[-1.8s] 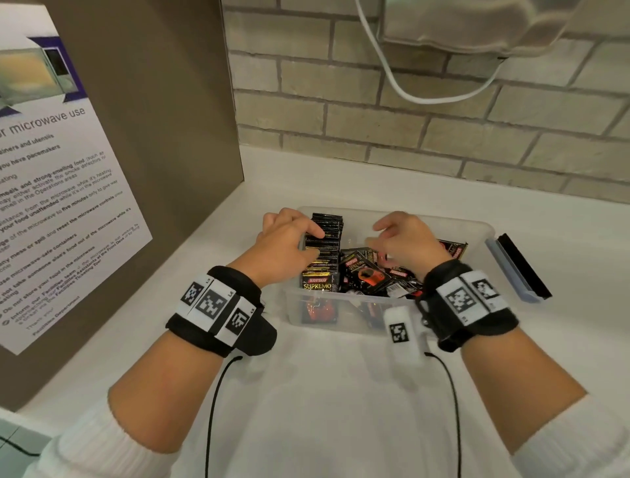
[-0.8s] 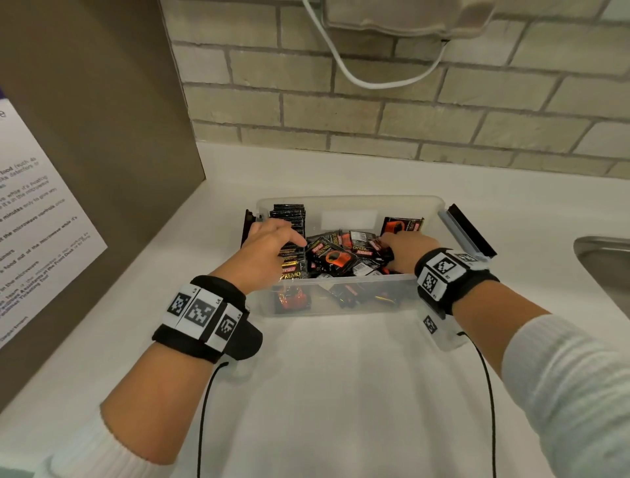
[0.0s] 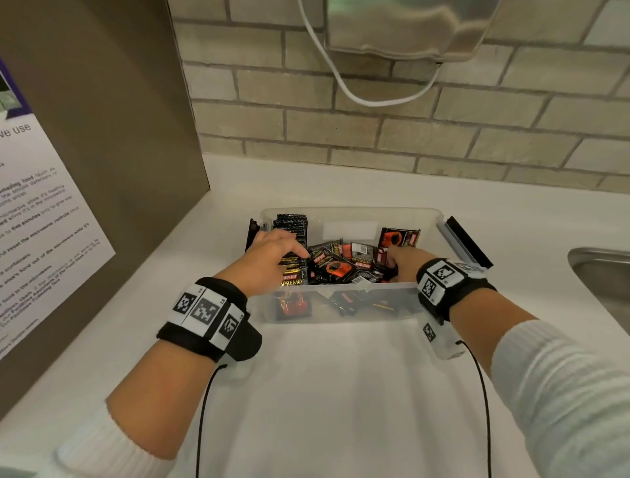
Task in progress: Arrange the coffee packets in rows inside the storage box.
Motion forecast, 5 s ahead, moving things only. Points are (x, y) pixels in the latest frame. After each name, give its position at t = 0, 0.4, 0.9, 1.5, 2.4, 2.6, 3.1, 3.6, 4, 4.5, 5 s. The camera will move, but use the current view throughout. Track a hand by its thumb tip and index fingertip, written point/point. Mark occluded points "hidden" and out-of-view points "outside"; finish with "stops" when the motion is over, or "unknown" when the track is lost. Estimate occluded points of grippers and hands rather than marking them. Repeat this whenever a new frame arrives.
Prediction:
bunch of black coffee packets: (398, 241) (413, 229) (374, 218) (320, 223) (331, 224) (332, 217) (336, 208) (342, 201) (323, 207) (359, 214) (349, 213)
left hand: (277, 264)/(307, 252) (286, 261)/(309, 252) (387, 238)/(373, 221) (329, 227)/(310, 206) (330, 236)/(316, 197) (318, 221)/(298, 189) (321, 212)/(304, 180) (322, 192)/(324, 193) (286, 180)/(293, 192) (278, 185)/(283, 190) (332, 218)/(347, 218)
right hand: (387, 284)/(392, 264) (420, 230)/(413, 216) (373, 211)/(369, 194) (370, 213)/(361, 195) (346, 220)/(346, 212) (358, 220)/(354, 216) (362, 210)/(359, 207) (349, 209)/(359, 201) (351, 220)/(356, 208) (360, 215)/(364, 202) (365, 203)/(350, 197)

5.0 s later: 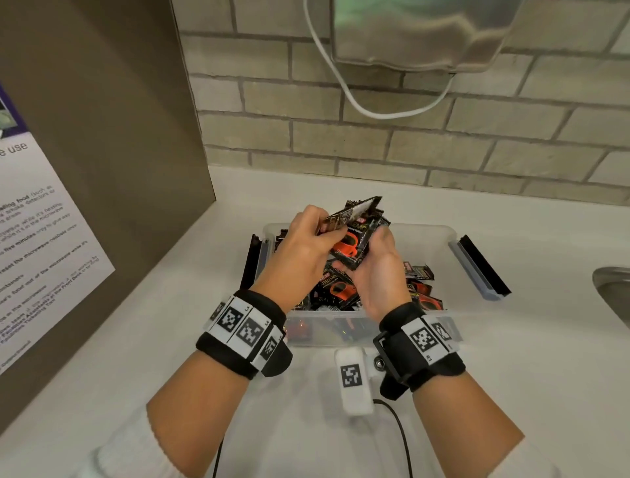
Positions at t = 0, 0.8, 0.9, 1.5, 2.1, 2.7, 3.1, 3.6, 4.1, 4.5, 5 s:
bunch of black coffee packets: (354, 233) (343, 229) (344, 231) (325, 249) (326, 231) (294, 219) (259, 236) (276, 241) (279, 243) (283, 243) (296, 234)
pile of loose coffee packets: (346, 293) (346, 293) (346, 293) (346, 293) (346, 293) (346, 293) (346, 293) (357, 290) (377, 290) (400, 299) (383, 291)
left hand: (336, 238)/(353, 239) (315, 216)/(305, 175) (303, 213)/(307, 181) (291, 251)/(286, 257) (289, 190)/(298, 194) (313, 205)/(322, 198) (283, 222)/(283, 224) (299, 238)/(296, 227) (303, 240)/(301, 230) (306, 241)/(303, 231) (310, 214)/(320, 217)
right hand: (372, 223)/(357, 215) (347, 242)/(349, 225) (347, 243)/(350, 225) (334, 249)/(330, 223) (326, 235)/(321, 219) (300, 217)/(317, 186) (344, 233)/(333, 223) (330, 277)/(318, 277) (365, 262)/(350, 275) (372, 294)/(362, 307) (305, 207)/(291, 197)

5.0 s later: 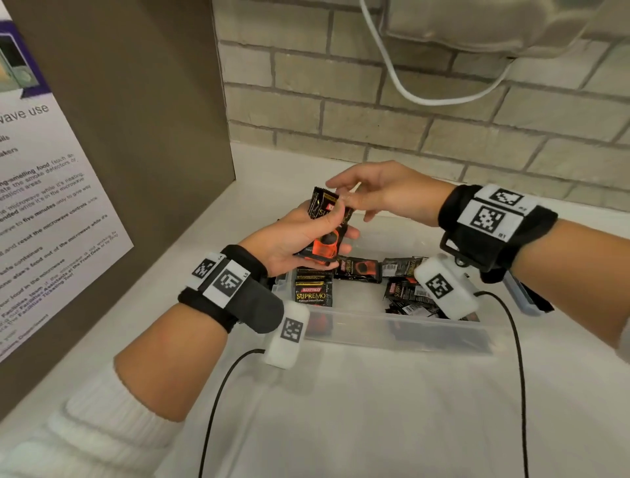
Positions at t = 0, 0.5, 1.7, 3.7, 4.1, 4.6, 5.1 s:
bunch of black coffee packets: (327, 227) (303, 219) (301, 219) (348, 243) stops
pile of loose coffee packets: (413, 296) (413, 296) (430, 293) (409, 289) stops
left hand: (347, 207)/(354, 210) (322, 199)/(327, 208) (318, 197)/(326, 208) (298, 243)/(292, 214) (298, 244)/(293, 214) (317, 231)/(324, 225) (316, 227)/(321, 226)
right hand: (340, 198)/(325, 185) (358, 269)/(335, 259) (419, 274)/(404, 263) (357, 238)/(359, 233) (359, 236)/(360, 240) stops

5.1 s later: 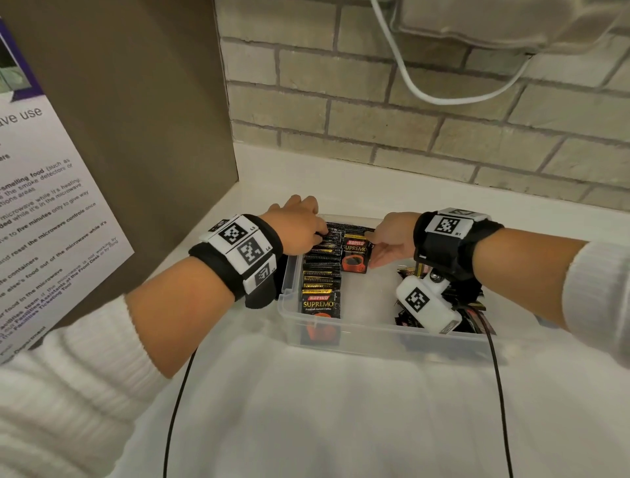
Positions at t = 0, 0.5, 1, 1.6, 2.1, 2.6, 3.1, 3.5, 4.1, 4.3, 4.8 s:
left hand: (323, 233)/(327, 230) (317, 225)/(322, 223) (318, 220)/(325, 210) (326, 238)/(339, 238) (314, 254)/(336, 247) (312, 251)/(332, 238) (309, 263)/(320, 219) (304, 259)/(316, 219) (316, 247)/(337, 227) (318, 247)/(338, 229) (307, 250)/(317, 234)
right hand: (370, 239)/(368, 247) (368, 237)/(370, 245) (367, 234)/(374, 242) (381, 286)/(376, 284) (388, 316)/(364, 311) (376, 253)/(364, 255) (376, 251)/(367, 245) (379, 253)/(368, 252) (371, 249)/(376, 249) (366, 248)/(371, 251) (363, 244)/(372, 246)

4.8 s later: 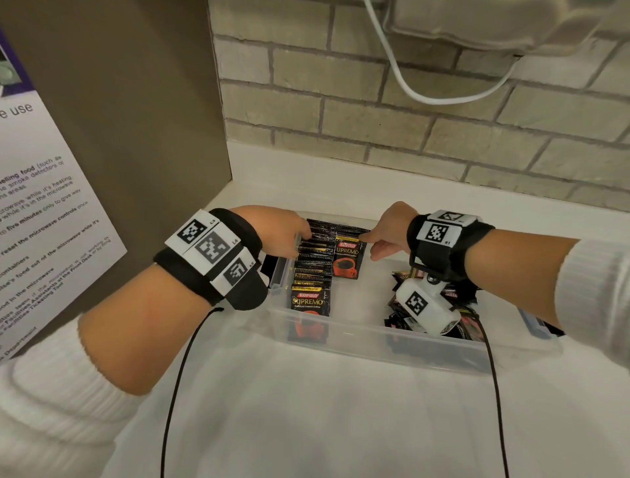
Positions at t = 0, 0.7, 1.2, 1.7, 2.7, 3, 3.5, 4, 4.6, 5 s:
bunch of black coffee packets: (348, 253) (375, 280) stops
bunch of black coffee packets: hidden hidden (425, 261) (401, 195) (358, 226) (372, 228) (336, 213) (362, 222) (356, 236) (360, 231)
left hand: (303, 248)/(312, 232) (300, 252)/(310, 237) (299, 253)/(308, 238) (416, 212)/(399, 176) (353, 214)/(349, 188) (364, 224)/(366, 209) (328, 201)/(334, 198) (348, 208)/(356, 208) (347, 229)/(377, 229) (333, 197)/(324, 164)
right hand: (358, 242)/(366, 244) (425, 315)/(415, 261) (438, 265)/(445, 269) (387, 206)/(382, 210) (368, 218)/(379, 202) (373, 219)/(390, 203) (408, 207)/(402, 201) (373, 206)/(365, 204) (366, 221)/(354, 220) (366, 221)/(351, 215)

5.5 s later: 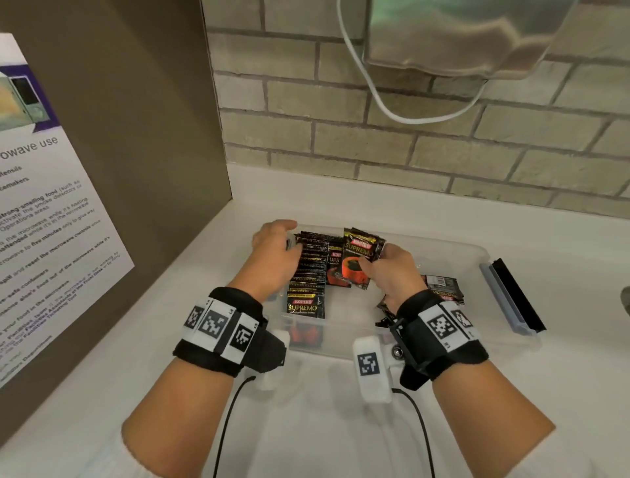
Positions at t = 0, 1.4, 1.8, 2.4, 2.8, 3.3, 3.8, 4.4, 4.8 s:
bunch of black coffee packets: (359, 257) (338, 279) (343, 281) stops
bunch of black coffee packets: hidden hidden hidden (426, 293) (448, 265) (415, 225) (367, 230) (344, 237) (336, 234)
left hand: (302, 241)/(293, 221) (293, 255)/(286, 237) (299, 251)/(297, 226) (335, 279)/(342, 257) (337, 278)/(344, 259) (365, 253)/(361, 238) (355, 224)/(350, 220) (324, 243)/(340, 220) (319, 228)/(336, 214)
right hand: (359, 258)/(361, 255) (353, 280)/(353, 290) (442, 280)/(439, 261) (439, 305)/(420, 280) (468, 273)/(458, 267) (421, 238)/(436, 209) (369, 241)/(387, 215) (409, 241)/(427, 216) (399, 231)/(399, 213)

